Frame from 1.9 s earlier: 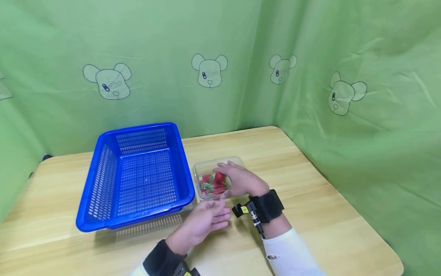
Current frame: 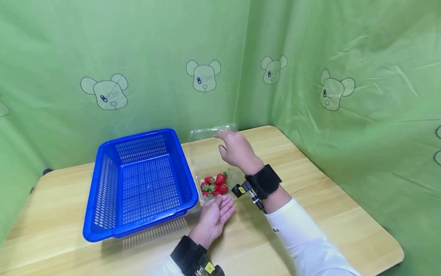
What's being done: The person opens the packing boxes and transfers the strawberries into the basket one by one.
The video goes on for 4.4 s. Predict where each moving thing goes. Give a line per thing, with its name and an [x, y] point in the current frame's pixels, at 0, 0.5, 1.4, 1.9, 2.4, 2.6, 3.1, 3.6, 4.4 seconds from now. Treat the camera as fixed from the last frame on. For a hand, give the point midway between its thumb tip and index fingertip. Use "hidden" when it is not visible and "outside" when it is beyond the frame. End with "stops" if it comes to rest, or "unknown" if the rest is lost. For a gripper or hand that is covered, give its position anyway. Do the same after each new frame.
left hand: [234, 194] [237, 198] [188, 191] [118, 186] [104, 194] [108, 199] stops
right hand: [228, 141] [232, 156] [243, 156] [260, 150] [263, 160] [248, 154] [230, 169] stops

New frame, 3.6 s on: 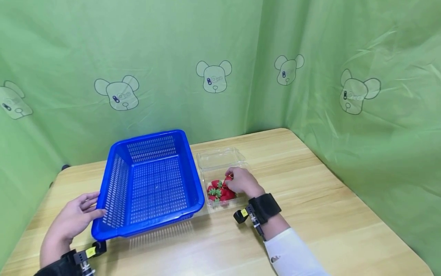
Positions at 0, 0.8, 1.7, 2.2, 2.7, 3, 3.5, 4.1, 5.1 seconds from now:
large red strawberry: [228, 179] [228, 178] [228, 174] [226, 171] [222, 170] [220, 170] [216, 171] [214, 172] [206, 166]
right hand: [236, 178] [237, 177] [236, 171] [235, 169] [231, 167] [230, 168] [226, 169] [224, 170] [217, 165]

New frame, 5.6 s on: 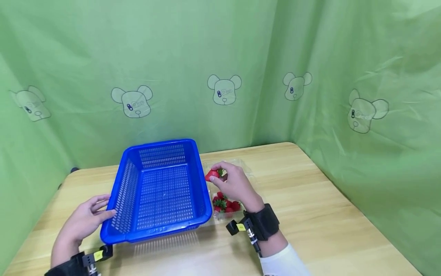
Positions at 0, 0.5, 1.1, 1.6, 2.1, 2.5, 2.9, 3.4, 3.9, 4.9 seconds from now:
large red strawberry: [213, 176] [204, 180] [201, 180] [202, 180] [172, 187] stops
right hand: [221, 174] [215, 178] [213, 179] [212, 179] [213, 179] [220, 175] [226, 177] [229, 179] [230, 186] [230, 191]

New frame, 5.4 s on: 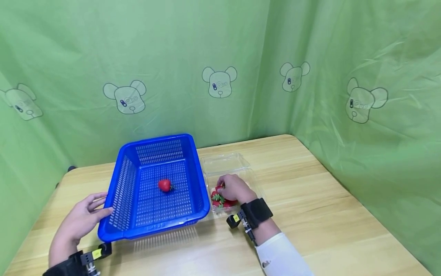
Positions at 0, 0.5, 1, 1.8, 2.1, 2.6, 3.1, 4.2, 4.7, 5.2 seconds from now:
small red strawberry: [219, 189] [219, 188] [220, 186] [219, 184] [218, 183] [218, 181] [217, 178] [214, 176] [213, 175] [210, 176]
right hand: [228, 189] [229, 189] [230, 186] [228, 183] [227, 182] [227, 180] [226, 178] [225, 176] [223, 176] [221, 176]

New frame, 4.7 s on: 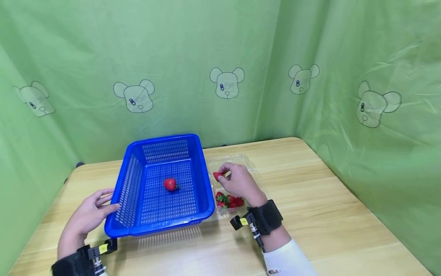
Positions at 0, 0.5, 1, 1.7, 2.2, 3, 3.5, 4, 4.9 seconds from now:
small red strawberry: [218, 176] [215, 176] [213, 176] [210, 177] [208, 178] [204, 179] [201, 181] [198, 183] [194, 187]
right hand: [228, 177] [226, 176] [224, 176] [221, 178] [219, 179] [216, 180] [213, 182] [210, 184] [206, 187]

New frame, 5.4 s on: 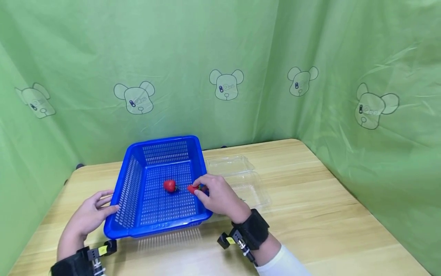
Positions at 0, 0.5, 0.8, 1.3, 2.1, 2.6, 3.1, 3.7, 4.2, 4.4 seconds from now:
small red strawberry: [192, 189] [192, 188] [192, 188] [192, 190] [195, 213] stops
right hand: [205, 188] [204, 187] [204, 188] [204, 189] [208, 185] [215, 179] [226, 177] [234, 186] [235, 192] [236, 194]

